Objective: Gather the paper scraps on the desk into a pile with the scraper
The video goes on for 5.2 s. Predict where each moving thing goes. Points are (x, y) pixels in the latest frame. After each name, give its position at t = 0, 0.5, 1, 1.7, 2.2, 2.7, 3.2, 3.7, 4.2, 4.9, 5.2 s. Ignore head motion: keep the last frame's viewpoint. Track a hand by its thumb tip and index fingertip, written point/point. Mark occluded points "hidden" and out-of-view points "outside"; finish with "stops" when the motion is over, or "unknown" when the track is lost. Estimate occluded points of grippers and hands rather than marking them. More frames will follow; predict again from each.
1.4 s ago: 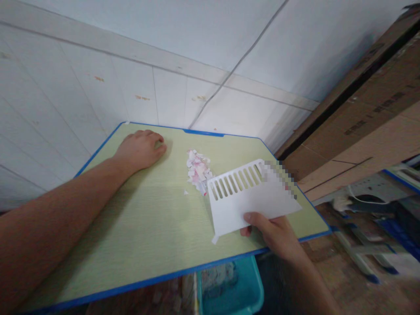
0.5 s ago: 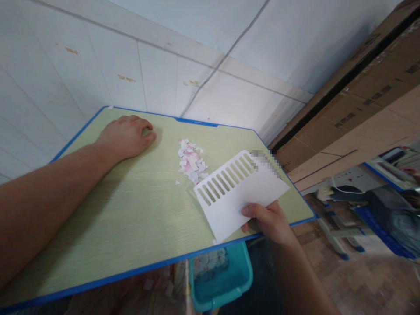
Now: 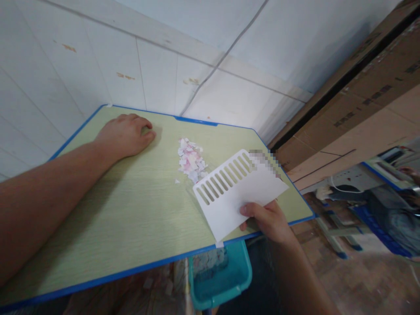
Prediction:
white slotted plastic scraper: (238, 192) (238, 193) (232, 155) (201, 147) (199, 152) (203, 149) (198, 156) (185, 177) (174, 196) (222, 136) (223, 140)
tiny white paper scrap: (177, 181) (177, 181) (177, 181) (177, 181) (171, 192) (173, 191) (174, 201) (167, 233) (160, 263) hidden hidden
right hand: (238, 212)/(241, 215) (239, 213)/(241, 214) (218, 173)/(221, 188) (192, 166)/(198, 177) (194, 172)/(199, 181) (197, 171)/(202, 180) (197, 176)/(205, 184) (186, 205)/(194, 204) (180, 228)/(194, 230) (209, 159)/(213, 167) (214, 158)/(219, 168)

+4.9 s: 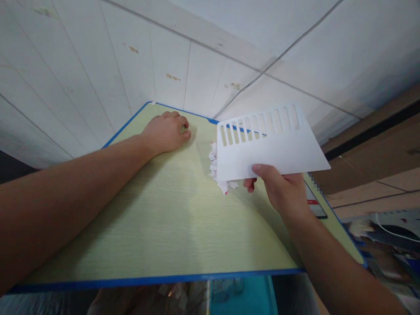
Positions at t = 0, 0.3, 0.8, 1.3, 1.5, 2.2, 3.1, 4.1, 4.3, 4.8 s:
white slotted plastic scraper: (268, 145) (265, 149) (253, 156) (243, 160) (238, 162) (229, 182) (222, 208) (253, 151) (244, 158) (248, 155)
white paper scrap with red mark: (225, 191) (225, 191) (221, 197) (218, 204) (219, 209) (229, 245) hidden hidden hidden hidden
square white paper scrap: hidden hidden hidden hidden hidden hidden hidden (232, 188) (229, 195) (231, 201)
right hand: (247, 168)/(251, 178) (251, 167)/(256, 179) (242, 178)/(248, 185) (237, 184)/(244, 189) (237, 183)/(244, 190) (237, 205)/(239, 204) (240, 232)/(241, 226) (242, 174)/(246, 178) (238, 179)/(243, 182) (242, 175)/(248, 182)

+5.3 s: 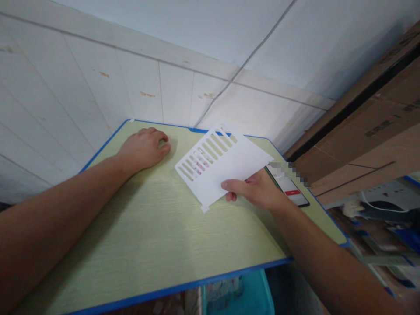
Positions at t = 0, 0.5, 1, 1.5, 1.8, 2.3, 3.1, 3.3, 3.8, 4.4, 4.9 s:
white slotted plastic scraper: (220, 164) (216, 173) (209, 197) (211, 188) (211, 194) (209, 197) (210, 178) (217, 170) (206, 203) (207, 211) (221, 164)
square white paper scrap: (205, 209) (211, 227) (220, 254) (223, 260) (223, 260) (223, 260) (223, 260) (223, 260) (222, 260) hidden hidden
right hand: (217, 188)/(227, 191) (219, 198)/(223, 193) (219, 217)/(220, 209) (220, 213)/(225, 207) (218, 211)/(222, 205) (220, 222)/(223, 213) (213, 207)/(221, 200) (213, 197)/(223, 194) (219, 229)/(221, 218) (223, 236)/(219, 220) (216, 185)/(226, 188)

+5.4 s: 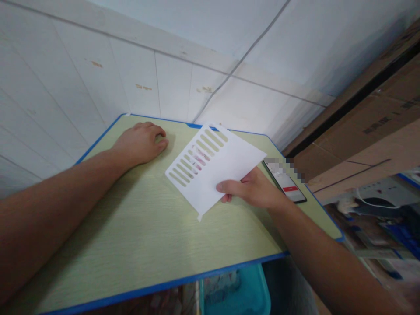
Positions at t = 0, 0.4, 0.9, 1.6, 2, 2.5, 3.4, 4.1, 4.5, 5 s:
white slotted plastic scraper: (213, 169) (210, 182) (207, 193) (207, 196) (204, 209) (204, 203) (233, 147) (220, 161) (216, 166) (212, 173)
small white paper scrap: (199, 218) (211, 238) (217, 248) (222, 253) (226, 266) hidden hidden hidden hidden hidden
white paper scrap: hidden hidden hidden hidden hidden hidden (200, 205) (202, 205) (202, 214) (204, 228)
right hand: (211, 191)/(219, 189) (215, 206)/(217, 195) (216, 215)/(215, 202) (218, 219)/(216, 206) (221, 232)/(216, 215) (218, 225)/(215, 211) (223, 168)/(232, 177) (214, 184)/(222, 179) (214, 188)/(221, 183) (213, 198)/(216, 188)

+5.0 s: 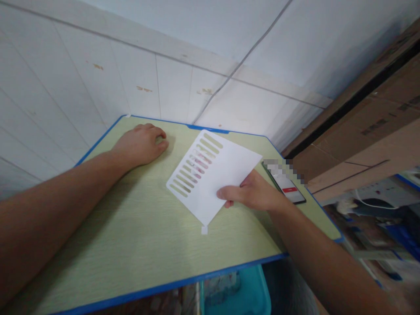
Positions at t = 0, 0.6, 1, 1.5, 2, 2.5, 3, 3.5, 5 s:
white slotted plastic scraper: (212, 175) (204, 199) (202, 197) (198, 206) (200, 200) (227, 153) (245, 146) (238, 149) (229, 157)
pile of white and pink paper scraps: (199, 163) (199, 163) (199, 163) (199, 163) (199, 163) (199, 163) (199, 163) (199, 163) (199, 174)
white paper scrap: (204, 230) (209, 256) (210, 261) (213, 267) hidden hidden hidden hidden hidden
right hand: (213, 200)/(217, 190) (213, 219)/(210, 203) (211, 221)/(210, 207) (212, 232)/(210, 217) (209, 229)/(210, 214) (220, 173)/(229, 177) (235, 161)/(238, 163) (230, 166)/(234, 170) (224, 175)/(230, 173)

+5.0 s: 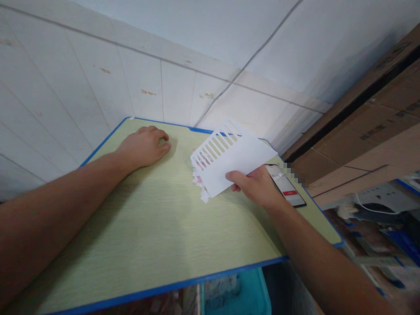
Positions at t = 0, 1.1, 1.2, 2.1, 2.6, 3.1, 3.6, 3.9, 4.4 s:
white slotted plastic scraper: (230, 159) (237, 153) (237, 153) (236, 155) (233, 158) (227, 163) stops
right hand: (226, 177)/(231, 175) (232, 170)/(235, 170) (231, 170)/(234, 169) (230, 173)/(235, 173) (228, 175)/(233, 173) (226, 179)/(231, 179) stops

